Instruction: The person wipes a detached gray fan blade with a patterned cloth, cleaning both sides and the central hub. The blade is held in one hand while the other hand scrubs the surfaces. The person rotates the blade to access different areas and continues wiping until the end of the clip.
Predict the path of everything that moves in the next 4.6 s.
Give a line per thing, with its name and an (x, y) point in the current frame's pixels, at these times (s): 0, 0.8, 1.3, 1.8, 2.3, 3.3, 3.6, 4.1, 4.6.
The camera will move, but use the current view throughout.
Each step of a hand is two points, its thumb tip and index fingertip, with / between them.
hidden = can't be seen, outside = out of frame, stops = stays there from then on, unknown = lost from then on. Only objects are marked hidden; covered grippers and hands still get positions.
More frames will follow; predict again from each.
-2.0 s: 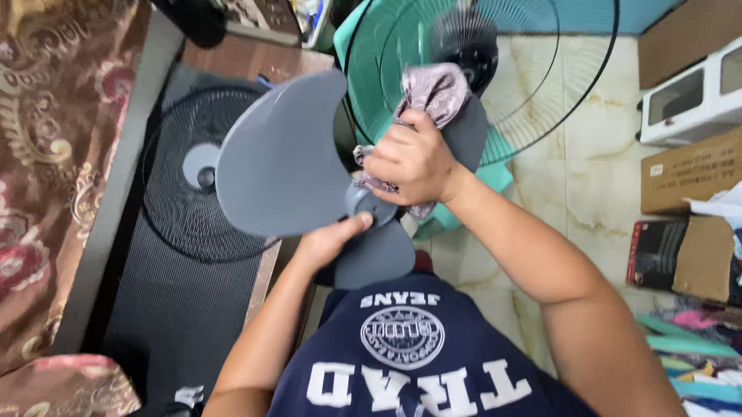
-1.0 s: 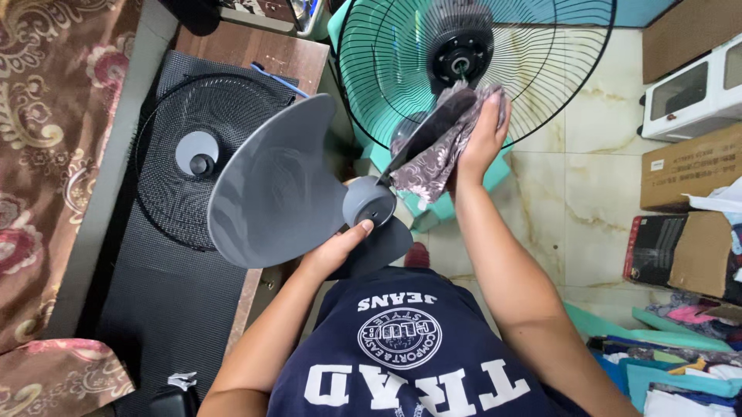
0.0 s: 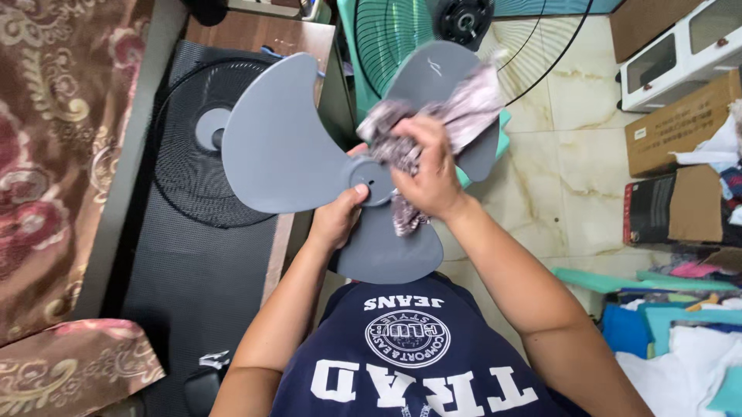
gray three-bladed fan propeller: (371, 182) (384, 218) (408, 234) (406, 248) (406, 253) (431, 228) (433, 232) (414, 206) (404, 190)
mauve patterned cloth: (431, 122) (452, 154) (460, 168) (468, 215) (476, 231) (485, 241) (480, 238) (494, 229) (476, 226)
left hand: (364, 189)/(363, 148) (378, 230)/(376, 189) (403, 250)/(399, 216) (401, 262)/(395, 238) (398, 266)/(396, 235) (429, 238)/(430, 228) (424, 243)/(425, 202) (407, 219)/(395, 174) (399, 202)/(386, 162)
right hand: (394, 164)/(406, 127) (429, 191)/(409, 173) (442, 206)/(424, 195) (457, 247)/(432, 234) (456, 261)/(436, 246) (486, 243)/(471, 219) (493, 238)/(479, 211) (449, 265)/(451, 245) (433, 265)/(424, 241)

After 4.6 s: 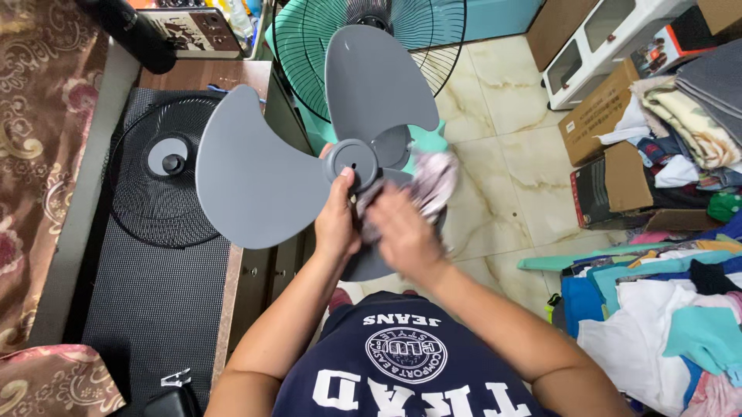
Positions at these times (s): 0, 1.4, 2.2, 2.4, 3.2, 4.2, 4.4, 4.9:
gray three-bladed fan propeller: (351, 164) (365, 177) (380, 189) (354, 182) (364, 197) (353, 128) (364, 132) (342, 150)
mauve patterned cloth: (420, 191) (423, 171) (445, 237) (453, 254) (418, 214) (416, 197) (415, 204) (390, 189)
left hand: (346, 172)/(334, 145) (359, 184)/(348, 155) (373, 196)/(363, 160) (342, 192)/(339, 165) (373, 208)/(385, 213) (375, 207)/(376, 189) (376, 207)/(376, 190) (327, 163)/(359, 158)
right hand: (390, 234)/(376, 209) (416, 195)/(403, 167) (426, 218)/(423, 197) (447, 231)/(445, 214) (403, 253)/(392, 245) (412, 199)/(408, 155) (408, 172)/(406, 151) (381, 208)/(371, 182)

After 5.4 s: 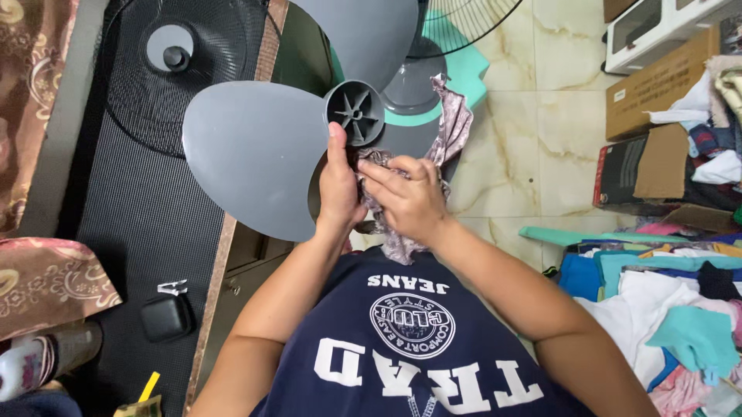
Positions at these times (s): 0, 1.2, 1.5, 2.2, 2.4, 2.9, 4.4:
gray three-bladed fan propeller: (354, 114) (353, 130) (348, 128) (336, 113) (337, 109) (348, 110) (352, 151)
mauve patterned cloth: (412, 180) (427, 186) (426, 186) (411, 189) (416, 176) (431, 184) (447, 208)
left hand: (331, 126)/(371, 123) (315, 136)/(356, 124) (310, 140)/(353, 121) (300, 132)/(337, 112) (293, 132)/(342, 121) (300, 131)/(349, 94) (309, 159)/(351, 138)
right hand: (393, 192)/(368, 172) (374, 195)/(348, 183) (408, 179)/(382, 165) (384, 188)/(362, 166) (364, 190)/(343, 170) (426, 173)/(407, 133) (434, 174)/(436, 161)

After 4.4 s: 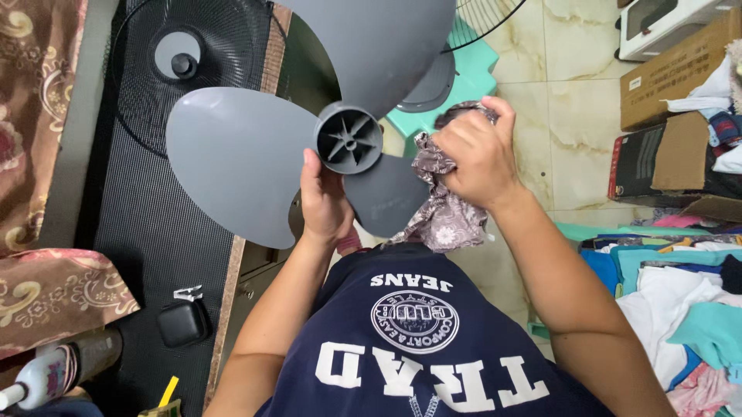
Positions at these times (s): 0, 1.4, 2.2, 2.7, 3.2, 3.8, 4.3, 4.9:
gray three-bladed fan propeller: (348, 139) (350, 145) (348, 141) (339, 131) (339, 116) (327, 107) (320, 109) (326, 119)
mauve patterned cloth: (446, 191) (433, 198) (449, 184) (415, 180) (420, 173) (424, 167) (429, 167) (430, 175)
left hand: (304, 149)/(346, 126) (315, 150)/(355, 136) (314, 141)/(350, 129) (299, 150)/(340, 130) (290, 142)/(336, 111) (274, 129)/(330, 105) (277, 142)/(335, 112) (274, 146)/(336, 103)
right hand: (432, 158)/(433, 144) (418, 180)/(415, 161) (446, 161)/(435, 151) (378, 191)/(361, 159) (407, 178)/(384, 148) (379, 201)/(355, 182) (390, 198)/(361, 183) (439, 157)/(418, 125)

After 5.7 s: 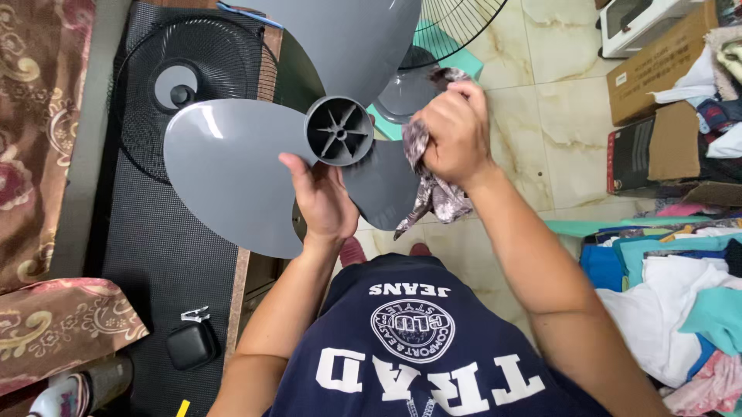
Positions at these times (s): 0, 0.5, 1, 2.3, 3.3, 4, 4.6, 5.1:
gray three-bladed fan propeller: (339, 131) (350, 136) (343, 134) (338, 108) (328, 100) (321, 105) (318, 101) (291, 116)
mauve patterned cloth: (430, 168) (434, 161) (413, 178) (409, 157) (415, 141) (397, 166) (381, 147) (372, 139)
left hand: (281, 157)/(331, 119) (293, 160)/(332, 126) (292, 154)/(329, 126) (285, 132)/(333, 106) (273, 124)/(328, 95) (283, 117)/(325, 93) (283, 112)/(321, 95) (250, 128)/(304, 99)
right hand: (418, 130)/(422, 128) (433, 127)/(426, 120) (394, 158)/(381, 139) (368, 188)/(350, 177) (373, 166)/(363, 160) (400, 118)/(400, 96) (356, 155)/(341, 135) (404, 123)/(405, 93)

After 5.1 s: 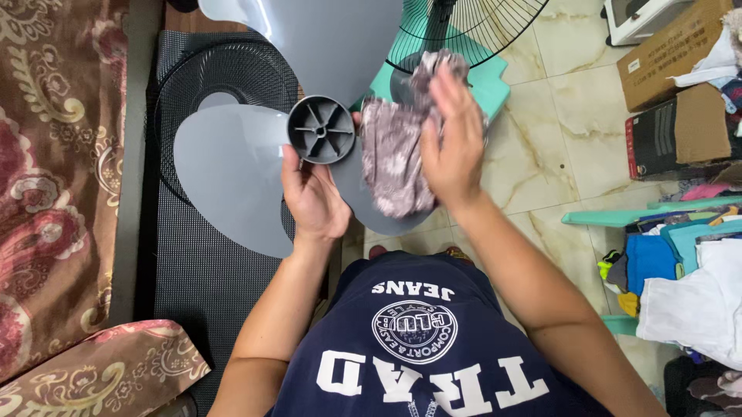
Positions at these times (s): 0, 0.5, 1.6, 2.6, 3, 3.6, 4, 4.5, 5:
gray three-bladed fan propeller: (321, 130) (323, 140) (346, 168) (373, 174) (372, 175) (376, 173) (387, 169) stops
mauve patterned cloth: (402, 145) (408, 152) (424, 203) (407, 186) (389, 181) (397, 192) (419, 205) (419, 220) (418, 210)
left hand: (284, 145)/(332, 112) (288, 159)/(330, 123) (309, 176)/(342, 161) (347, 177)/(375, 165) (347, 177)/(371, 164) (350, 182)/(374, 169) (359, 179)/(379, 166) stops
right hand: (433, 125)/(433, 96) (437, 137)/(431, 107) (424, 180)/(431, 174) (399, 163)/(405, 143) (408, 171)/(397, 148) (416, 174)/(404, 154) (430, 190)/(417, 180) (414, 210)/(412, 205) (424, 205)/(418, 200)

